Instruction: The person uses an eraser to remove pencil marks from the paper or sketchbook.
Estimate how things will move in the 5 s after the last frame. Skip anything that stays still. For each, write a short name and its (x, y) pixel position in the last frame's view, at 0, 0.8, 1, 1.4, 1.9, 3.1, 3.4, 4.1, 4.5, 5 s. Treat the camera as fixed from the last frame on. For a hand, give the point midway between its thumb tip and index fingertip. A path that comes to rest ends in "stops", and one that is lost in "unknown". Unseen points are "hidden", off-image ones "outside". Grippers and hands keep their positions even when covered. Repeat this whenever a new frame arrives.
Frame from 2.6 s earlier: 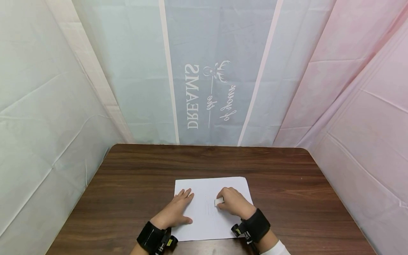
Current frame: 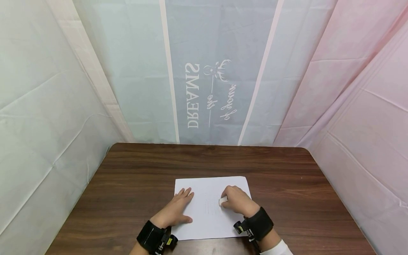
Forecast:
white eraser: (223, 201) (224, 201) (224, 201) (225, 201) (226, 201) (228, 201) (229, 201) (228, 200) (226, 194) (226, 193)

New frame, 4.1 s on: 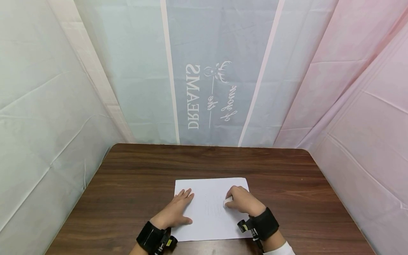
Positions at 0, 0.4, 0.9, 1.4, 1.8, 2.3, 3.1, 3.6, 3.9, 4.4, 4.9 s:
white eraser: (228, 201) (226, 195) (226, 194) (226, 192) (224, 190) (215, 192) (206, 196) stops
right hand: (229, 206) (227, 200) (226, 198) (225, 197) (223, 193) (214, 195) (206, 199) stops

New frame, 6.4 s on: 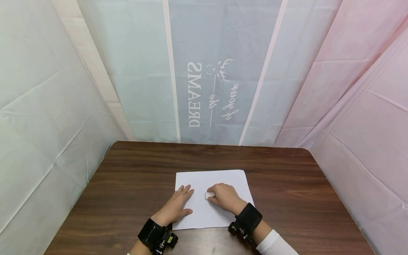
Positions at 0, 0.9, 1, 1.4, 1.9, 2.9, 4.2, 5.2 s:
white eraser: (210, 196) (212, 195) (212, 195) (213, 195) (214, 195) (215, 195) (218, 195) (220, 195)
right hand: (210, 198) (212, 198) (212, 198) (213, 198) (214, 198) (216, 198) (218, 198) (220, 198)

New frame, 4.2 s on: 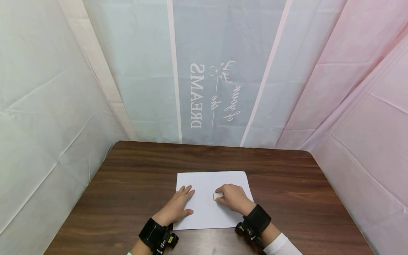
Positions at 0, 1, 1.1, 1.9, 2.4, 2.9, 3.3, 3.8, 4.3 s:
white eraser: (219, 196) (221, 196) (221, 196) (222, 196) (223, 196) (224, 196) stops
right hand: (219, 198) (221, 199) (221, 199) (223, 199) (224, 199) (225, 199) stops

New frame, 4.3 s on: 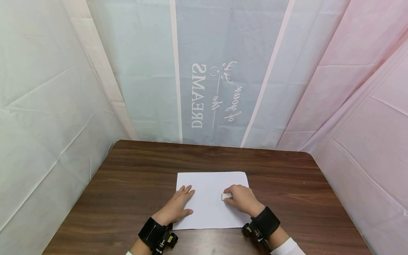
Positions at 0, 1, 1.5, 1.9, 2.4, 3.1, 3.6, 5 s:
white eraser: (227, 196) (228, 196) (228, 196) (229, 196) (228, 195) (220, 185) stops
right hand: (228, 199) (229, 200) (229, 200) (229, 199) (229, 198) (219, 188) stops

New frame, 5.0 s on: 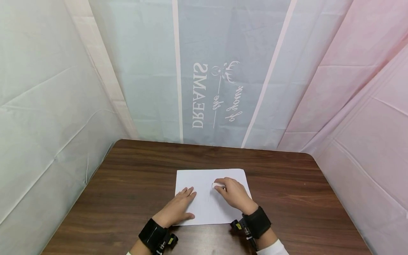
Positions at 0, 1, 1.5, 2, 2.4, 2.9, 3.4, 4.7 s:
white eraser: (218, 186) (207, 196) (206, 196) (206, 196) (206, 196) (207, 196) stops
right hand: (218, 187) (206, 198) (206, 199) (206, 199) (206, 199) (207, 199) (207, 199) (210, 201)

